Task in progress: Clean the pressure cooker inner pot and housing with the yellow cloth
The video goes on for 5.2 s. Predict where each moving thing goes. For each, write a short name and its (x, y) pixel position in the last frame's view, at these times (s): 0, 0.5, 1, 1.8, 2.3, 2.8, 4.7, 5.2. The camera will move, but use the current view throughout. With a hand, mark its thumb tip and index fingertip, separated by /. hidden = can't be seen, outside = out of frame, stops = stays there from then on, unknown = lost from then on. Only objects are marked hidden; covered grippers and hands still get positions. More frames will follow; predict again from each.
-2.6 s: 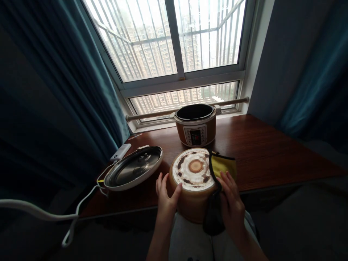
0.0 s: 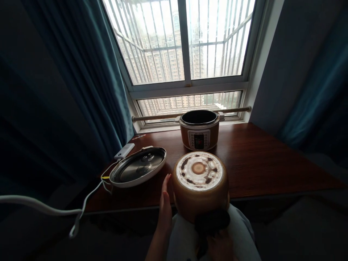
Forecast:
gold inner pot: (200, 187) (201, 180) (207, 164) (234, 146) (280, 154) (274, 156) (270, 152) (270, 152)
yellow and gray cloth: (211, 224) (212, 210) (228, 183) (269, 159) (292, 141) (278, 144) (215, 118) (214, 117)
left hand: (163, 190)/(168, 176) (162, 186)/(171, 179) (176, 173)/(176, 165) (207, 157)/(206, 157) (268, 169)/(267, 173) (272, 168)/(271, 174) (176, 111)/(175, 111) (175, 119)/(174, 120)
right hand: (211, 232)/(207, 242) (208, 220)/(203, 219) (222, 193)/(219, 189) (264, 153)/(267, 148) (282, 127)/(284, 127) (270, 134)/(266, 134) (212, 113)/(214, 113) (211, 114)/(212, 112)

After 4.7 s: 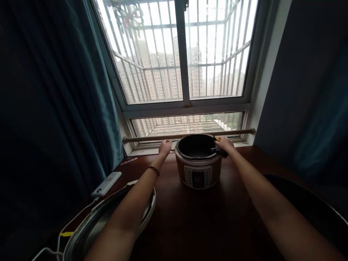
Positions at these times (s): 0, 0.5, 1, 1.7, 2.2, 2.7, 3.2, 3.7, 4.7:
yellow and gray cloth: (219, 147) (218, 147) (226, 160) (236, 189) (230, 196) (218, 241) (242, 214) (206, 166) (233, 186)
pressure cooker housing: (198, 161) (197, 166) (202, 187) (200, 210) (202, 216) stops
left hand: (172, 140)/(171, 140) (172, 149)/(170, 149) (163, 172)/(165, 172) (160, 178)/(163, 177) (177, 233)/(186, 215) (186, 252)/(193, 228) (185, 250)/(194, 229) (183, 251)/(193, 230) (184, 252)/(195, 234)
right hand: (215, 142)/(217, 140) (214, 143)/(215, 140) (219, 154)/(220, 151) (233, 176)/(233, 172) (223, 188)/(225, 195) (195, 225)/(203, 228) (224, 219)/(230, 211) (205, 169)/(202, 173) (233, 193)/(232, 196)

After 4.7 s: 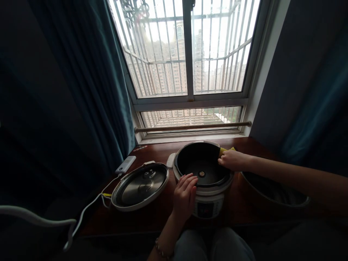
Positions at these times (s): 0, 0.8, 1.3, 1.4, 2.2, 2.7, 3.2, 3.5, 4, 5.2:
yellow and gray cloth: (225, 158) (229, 156) (202, 184) (193, 188) (189, 191) (189, 191) (179, 165) (185, 160) (200, 149) (179, 175)
left hand: (193, 188)/(199, 180) (193, 188)/(199, 180) (179, 180)/(185, 169) (174, 177)/(179, 166) (177, 182)/(185, 175) (217, 179)/(215, 186) (186, 167)/(183, 176) (182, 159)/(189, 146) (200, 145)/(207, 141) (189, 175)/(188, 174)
right hand: (225, 162)/(224, 164) (233, 154)/(233, 158) (188, 167)/(198, 175) (183, 161)/(193, 176) (201, 174)/(200, 176) (217, 164)/(218, 171) (222, 170)/(227, 180) stops

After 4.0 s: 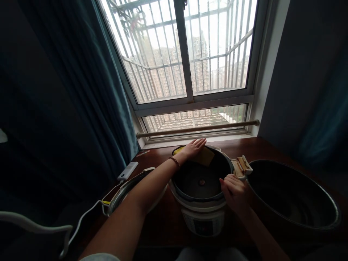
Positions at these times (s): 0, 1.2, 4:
yellow and gray cloth: (199, 155) (175, 185) (220, 189)
left hand: (199, 150)/(207, 145) (186, 185)/(185, 184) (185, 195)/(193, 195)
right hand: (221, 181)/(226, 194) (221, 182)/(225, 195) (214, 191)/(216, 193)

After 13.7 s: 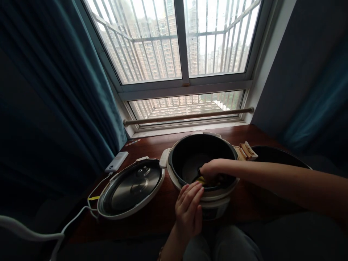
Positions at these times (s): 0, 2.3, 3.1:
yellow and gray cloth: (206, 178) hidden (178, 146)
right hand: (200, 183)/(205, 180) (220, 183)/(221, 192) (221, 184)/(222, 194)

